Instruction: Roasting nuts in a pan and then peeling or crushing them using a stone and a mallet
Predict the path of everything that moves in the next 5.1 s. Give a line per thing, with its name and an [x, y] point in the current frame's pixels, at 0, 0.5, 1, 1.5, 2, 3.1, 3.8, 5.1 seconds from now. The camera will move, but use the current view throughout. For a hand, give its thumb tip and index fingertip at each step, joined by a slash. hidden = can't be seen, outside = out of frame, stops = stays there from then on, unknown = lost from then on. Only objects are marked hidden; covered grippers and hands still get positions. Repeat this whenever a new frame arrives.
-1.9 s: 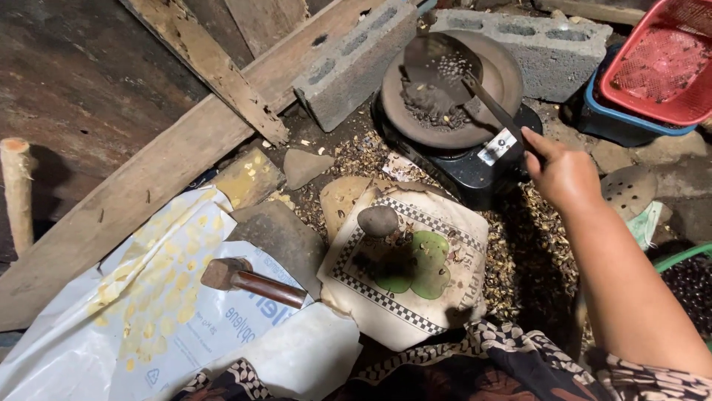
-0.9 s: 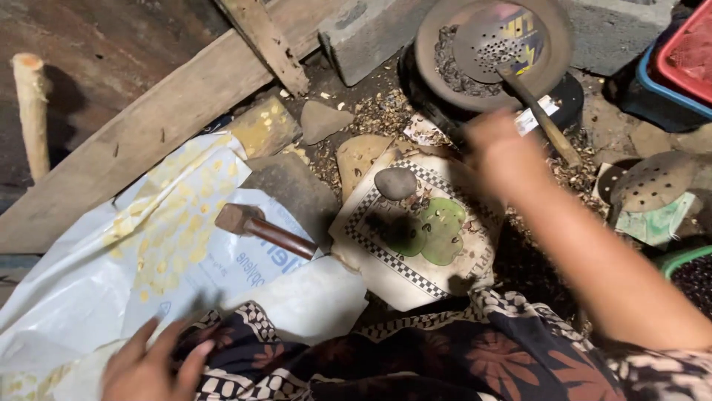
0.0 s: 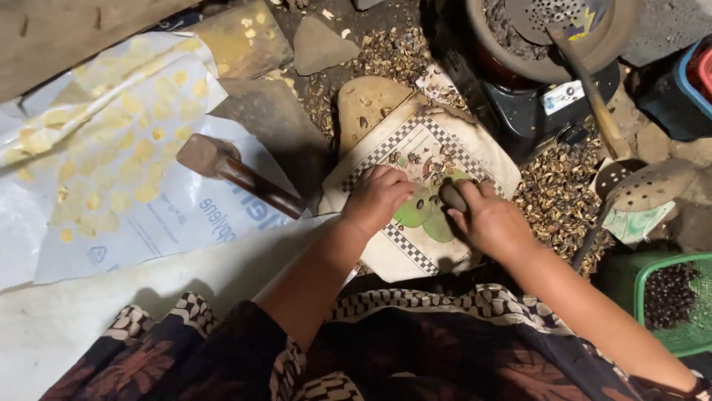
round grey stone: [455, 195] [434, 199] [422, 182] [423, 174] [437, 174] [426, 166] [410, 172] [405, 175]
left hand: [408, 200]/[412, 192] [405, 194]/[407, 185] [393, 189]/[393, 175] [395, 185]/[395, 176] [397, 184]/[395, 176] [386, 186]/[387, 173] [392, 190]/[387, 170] [386, 187]/[384, 177]
right hand: [451, 219]/[453, 186] [431, 214]/[435, 187] [416, 206]/[418, 177] [422, 191]/[431, 166] [424, 195]/[439, 169] [421, 185]/[432, 161] [401, 194]/[407, 167] [409, 203]/[406, 172]

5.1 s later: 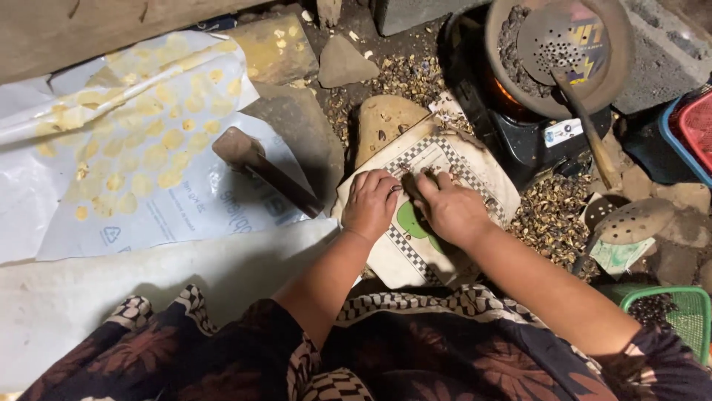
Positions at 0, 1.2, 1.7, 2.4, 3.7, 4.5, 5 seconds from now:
round grey stone: [417, 185] [478, 207] [455, 217] [437, 172] [419, 176] stops
right hand: [421, 210]/[420, 181] [468, 212]/[481, 196] [445, 237]/[454, 208] [435, 188]/[445, 168] [418, 200]/[424, 180] [414, 193]/[418, 165] [420, 200]/[416, 176]

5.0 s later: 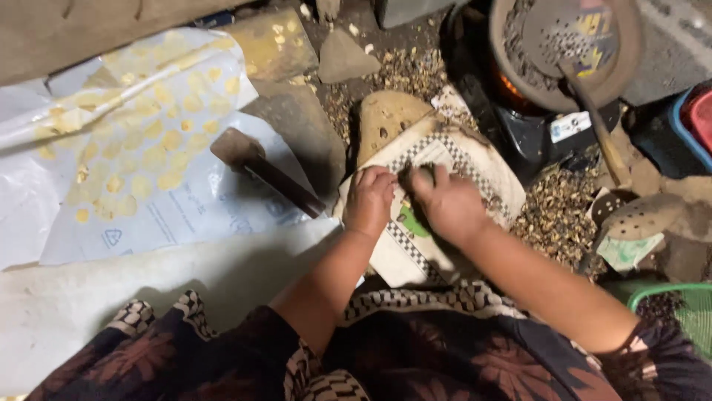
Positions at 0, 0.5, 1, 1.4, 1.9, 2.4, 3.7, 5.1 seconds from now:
round grey stone: [421, 179] [409, 182] [423, 191] [420, 175] [436, 181] [421, 181] [421, 179] [432, 224]
left hand: [395, 187]/[396, 182] [387, 193]/[392, 182] [405, 197]/[402, 187] [391, 195]/[393, 184] [406, 194]/[402, 183] [388, 194]/[392, 184] [393, 188]/[393, 166] [404, 244]/[403, 227]
right hand: [424, 202]/[420, 178] [412, 198]/[415, 171] [425, 208]/[426, 181] [415, 196]/[422, 171] [433, 197]/[442, 174] [419, 194]/[429, 171] [422, 198]/[427, 173] [428, 241]/[443, 219]

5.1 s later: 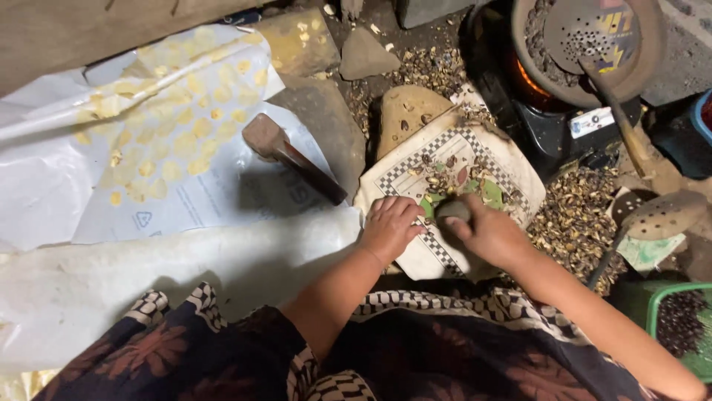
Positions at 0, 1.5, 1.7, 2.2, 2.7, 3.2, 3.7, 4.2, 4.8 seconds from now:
round grey stone: [452, 213] [499, 182] stops
left hand: [422, 232]/[422, 216] [415, 197]/[421, 198] [418, 203]/[420, 202] [386, 140]/[390, 141] [307, 71]/[316, 68] [283, 67]/[283, 52] [277, 59]/[282, 50] [337, 80]/[352, 79] [423, 198]/[425, 197]
right hand: [449, 227]/[464, 207] [439, 195]/[443, 190] [445, 202]/[452, 191] [450, 208]/[454, 199] [387, 127]/[384, 125] [359, 119]/[362, 124] [357, 101]/[363, 108] [509, 160]/[511, 160] [449, 195]/[448, 192]

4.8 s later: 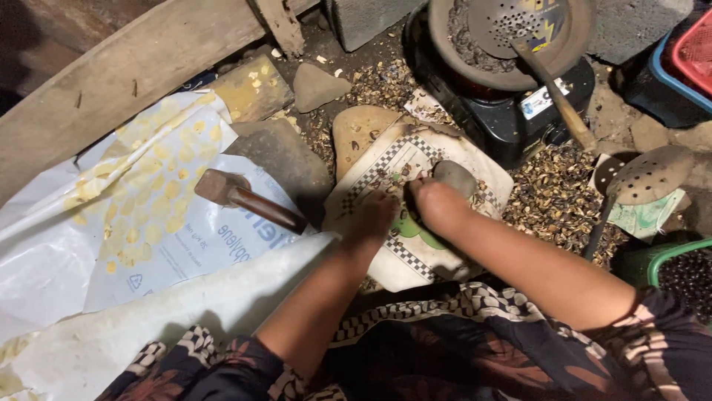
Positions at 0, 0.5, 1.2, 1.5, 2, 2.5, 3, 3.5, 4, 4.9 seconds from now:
left hand: [392, 207]/[395, 206] [379, 205]/[377, 202] [364, 182]/[365, 186] [369, 190]/[373, 182] [367, 194]/[375, 192] [373, 196]/[381, 197] [380, 206]/[388, 207] [402, 214]/[409, 209] [408, 228]/[409, 225] [383, 215]/[397, 176]
right hand: [417, 199]/[416, 196] [441, 208]/[440, 199] [428, 233]/[428, 220] [418, 221]/[420, 212] [400, 199]/[397, 193] [409, 188]/[413, 192] [395, 204]/[393, 199] [406, 210]/[409, 216] [410, 221]/[410, 235] [558, 105]/[560, 108]

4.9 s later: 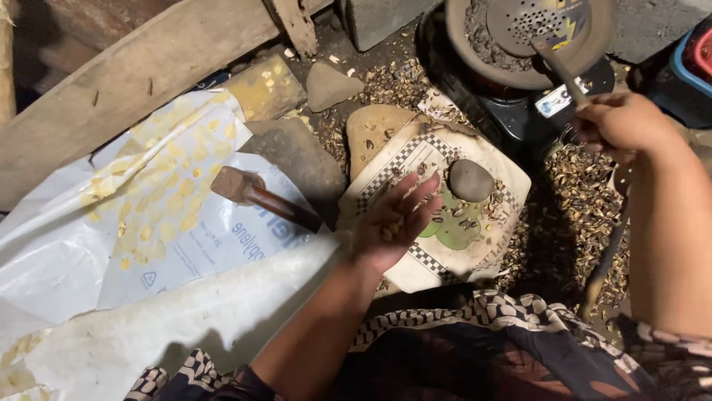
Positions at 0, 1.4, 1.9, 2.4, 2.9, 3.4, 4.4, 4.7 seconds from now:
perforated metal skimmer with wooden handle: [541, 47] [521, 62] [591, 28] [567, 34] [537, 39] [531, 40] stops
square-headed mallet with brown handle: [261, 197] [261, 197] [261, 197] [261, 197] [261, 197] [259, 209] [265, 178] [253, 181]
handful of peeled yellow nuts: [392, 228] [389, 218] [402, 226] [411, 226] hidden hidden hidden hidden
left hand: [399, 218]/[413, 179] [386, 189]/[405, 182] [407, 195]/[406, 210] [412, 213]/[416, 211] [406, 175]/[423, 162] [103, 215]/[120, 223] [206, 207]/[204, 205] [213, 206]/[209, 208]
right hand: [577, 108]/[578, 111] [575, 101]/[567, 113] [621, 106]/[629, 76] [611, 108]/[616, 80] [585, 100]/[598, 75] [250, 224]/[266, 197] [237, 187]/[267, 169] [233, 184]/[253, 166]

